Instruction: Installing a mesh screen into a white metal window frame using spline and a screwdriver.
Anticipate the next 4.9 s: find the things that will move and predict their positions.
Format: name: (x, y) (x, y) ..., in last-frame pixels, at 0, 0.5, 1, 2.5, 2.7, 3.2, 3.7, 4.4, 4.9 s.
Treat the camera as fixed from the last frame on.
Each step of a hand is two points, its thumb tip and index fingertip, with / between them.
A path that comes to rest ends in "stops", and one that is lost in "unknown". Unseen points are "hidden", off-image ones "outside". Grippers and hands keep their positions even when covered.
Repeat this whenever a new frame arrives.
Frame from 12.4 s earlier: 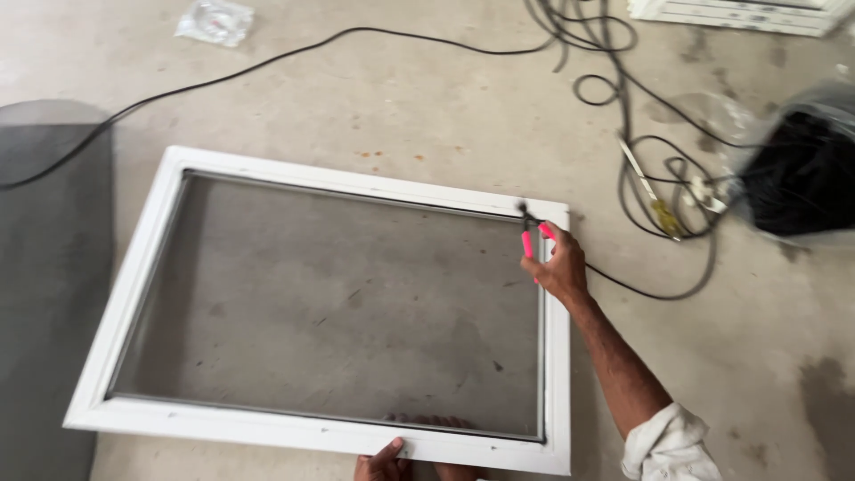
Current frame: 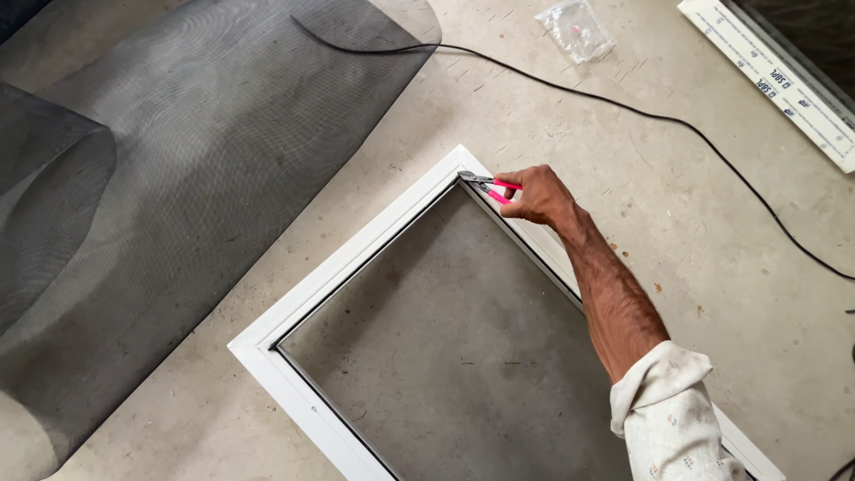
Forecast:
white window frame with mesh screen: hidden hidden (486, 383) (497, 347) (501, 354) (532, 409) stops
pink-handled cutting pliers: (489, 186) (501, 188) (612, 321) hidden outside stops
right hand: (507, 211)/(498, 179) (509, 217)/(510, 185) (595, 328)/(606, 302) outside outside outside outside outside outside

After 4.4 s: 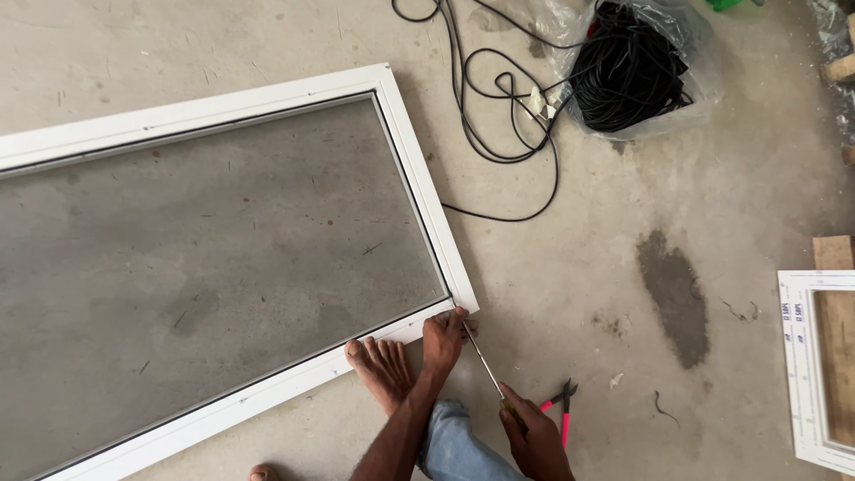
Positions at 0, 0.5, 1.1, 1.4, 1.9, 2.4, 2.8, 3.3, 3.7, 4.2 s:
yellow-handled screwdriver: (497, 385) (497, 372) (491, 378) (505, 354) (497, 352) (502, 354) (503, 340) (476, 324) (494, 357) (500, 354)
left hand: (461, 307)/(469, 317) (457, 305)/(469, 314) (455, 308)/(465, 316) (453, 311)/(464, 318) (457, 299)/(466, 304) (456, 301)/(470, 308) (452, 300)/(465, 305) (447, 307)/(460, 300) (454, 298)/(467, 302) (453, 299)/(466, 305)
right hand: (502, 414)/(502, 384) (510, 406)/(503, 371) (502, 411)/(498, 380) (519, 372)/(508, 354) (516, 394)/(507, 359) (533, 390)/(516, 355) (548, 379)/(513, 336) (507, 362)/(505, 361) (518, 394)/(506, 359) (525, 385)/(512, 354)

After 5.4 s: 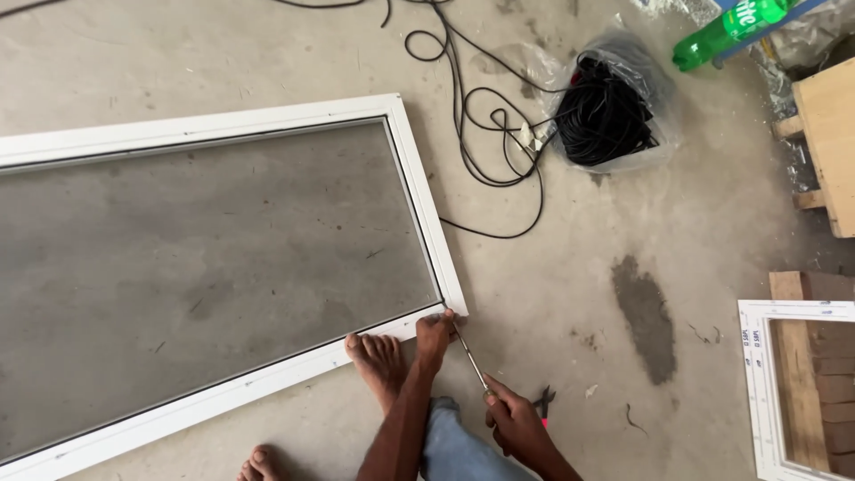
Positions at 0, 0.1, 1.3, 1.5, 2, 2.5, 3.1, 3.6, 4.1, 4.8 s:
yellow-handled screwdriver: (480, 374) (479, 375) (486, 366) (490, 362) (496, 353) (502, 344) (483, 328) (493, 351) (498, 347) (466, 325)
right hand: (488, 399)/(482, 377) (487, 398)/(481, 377) (498, 398)/(495, 366) (508, 394)/(500, 363) (533, 394)/(506, 352) (539, 378)/(512, 343) (516, 362)/(495, 327) (534, 395)/(505, 350) (552, 383)/(509, 345) (497, 369)/(491, 352)

